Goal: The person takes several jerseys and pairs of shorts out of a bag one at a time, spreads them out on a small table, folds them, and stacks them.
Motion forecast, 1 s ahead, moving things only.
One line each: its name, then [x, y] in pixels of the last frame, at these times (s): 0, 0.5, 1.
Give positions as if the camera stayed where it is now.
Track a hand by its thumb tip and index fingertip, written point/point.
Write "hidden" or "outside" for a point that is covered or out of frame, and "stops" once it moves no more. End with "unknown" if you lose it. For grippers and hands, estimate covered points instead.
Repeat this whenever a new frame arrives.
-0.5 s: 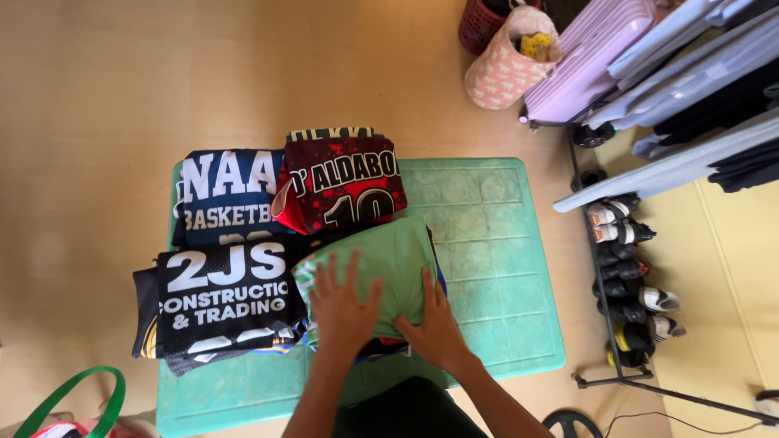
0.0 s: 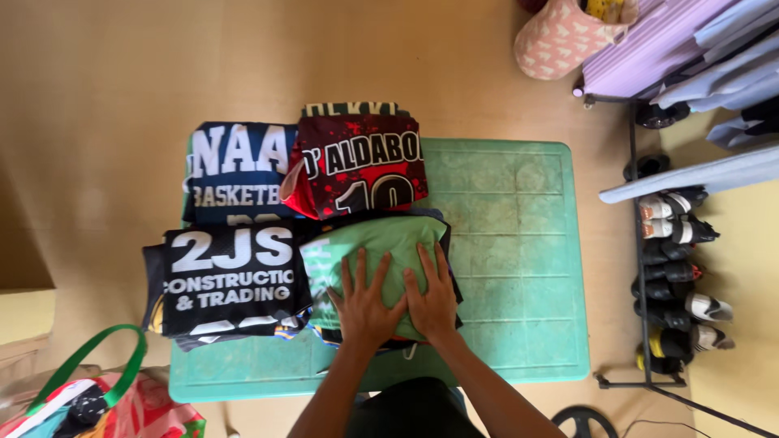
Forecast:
left hand: [409, 298]/[386, 257] [392, 310]/[364, 270] outside
right hand: [405, 274]/[418, 246] [402, 275]/[423, 244] outside

